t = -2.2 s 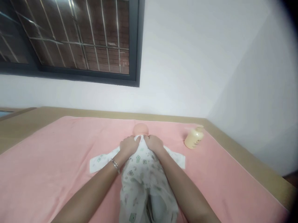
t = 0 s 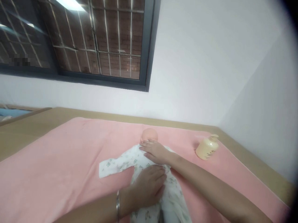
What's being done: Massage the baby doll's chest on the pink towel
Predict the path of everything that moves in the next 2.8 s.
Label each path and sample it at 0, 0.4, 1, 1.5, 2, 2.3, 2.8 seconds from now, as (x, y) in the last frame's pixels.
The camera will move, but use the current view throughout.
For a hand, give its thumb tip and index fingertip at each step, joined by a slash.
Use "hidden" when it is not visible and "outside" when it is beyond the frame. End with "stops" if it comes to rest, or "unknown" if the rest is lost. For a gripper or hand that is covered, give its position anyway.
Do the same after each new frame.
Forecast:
baby doll in white patterned onesie: (151, 172) (148, 172) (150, 173) (152, 173) (153, 175) (154, 175) (157, 180)
left hand: (162, 188)/(167, 183) (162, 190)/(164, 187) (161, 189)/(162, 188) (161, 188)/(164, 187) (160, 187)/(168, 183) (158, 187)/(166, 181) (148, 173)/(149, 174)
right hand: (145, 153)/(138, 147) (144, 154)/(138, 147) (144, 155)/(138, 148) (147, 152)/(141, 145) (148, 151)/(143, 145) (153, 151)/(147, 147) (169, 178)/(168, 181)

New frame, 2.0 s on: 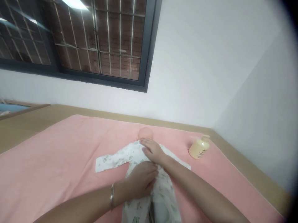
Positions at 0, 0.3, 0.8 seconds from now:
left hand: (153, 180)/(160, 177) (151, 181)/(159, 176) (142, 168)/(143, 170)
right hand: (144, 148)/(139, 143) (148, 148)/(143, 145) (161, 173)/(160, 175)

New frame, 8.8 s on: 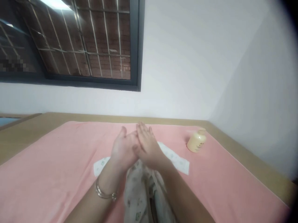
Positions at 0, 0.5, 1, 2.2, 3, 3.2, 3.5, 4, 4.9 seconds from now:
baby doll in white patterned onesie: (143, 172) (143, 172) (143, 172) (143, 164) (141, 167) (141, 165) (142, 166) (139, 168) (141, 170)
left hand: (128, 127)/(143, 124) (127, 128)/(144, 123) (140, 137)/(153, 135) (152, 181)/(151, 183) (150, 181)/(152, 182) (150, 181)/(150, 184) (149, 180)/(152, 181) (148, 183)/(151, 183) (148, 183)/(149, 186)
right hand: (132, 145)/(135, 126) (133, 147)/(136, 124) (143, 151)/(140, 133) (139, 158)/(132, 154) (136, 152)/(132, 146) (144, 158)/(137, 148) (134, 154)/(129, 148) (135, 153)/(130, 146) (137, 159)/(132, 151)

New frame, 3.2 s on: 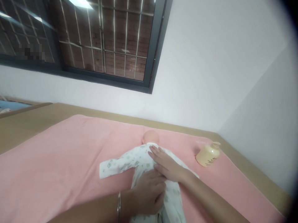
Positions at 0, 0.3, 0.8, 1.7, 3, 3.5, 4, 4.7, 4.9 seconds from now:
left hand: (161, 193)/(162, 196) (161, 192)/(164, 194) (159, 194)/(162, 195) (158, 194)/(159, 197) (161, 181)/(165, 167) (156, 160)/(153, 150) unknown
right hand: (154, 165)/(147, 153) (144, 158)/(138, 151) (145, 157)/(139, 149) (147, 165)/(142, 155) (158, 156)/(153, 149) (159, 157)/(156, 150) (161, 143)/(161, 148) (160, 145)/(159, 149) (159, 151)/(159, 152)

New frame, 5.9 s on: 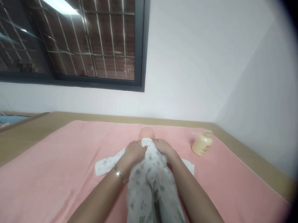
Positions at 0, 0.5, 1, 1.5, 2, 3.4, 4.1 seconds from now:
left hand: (147, 144)/(142, 146) (146, 143)/(140, 149) (147, 141)/(143, 146) (143, 138)/(141, 146) (146, 140)/(143, 146) stops

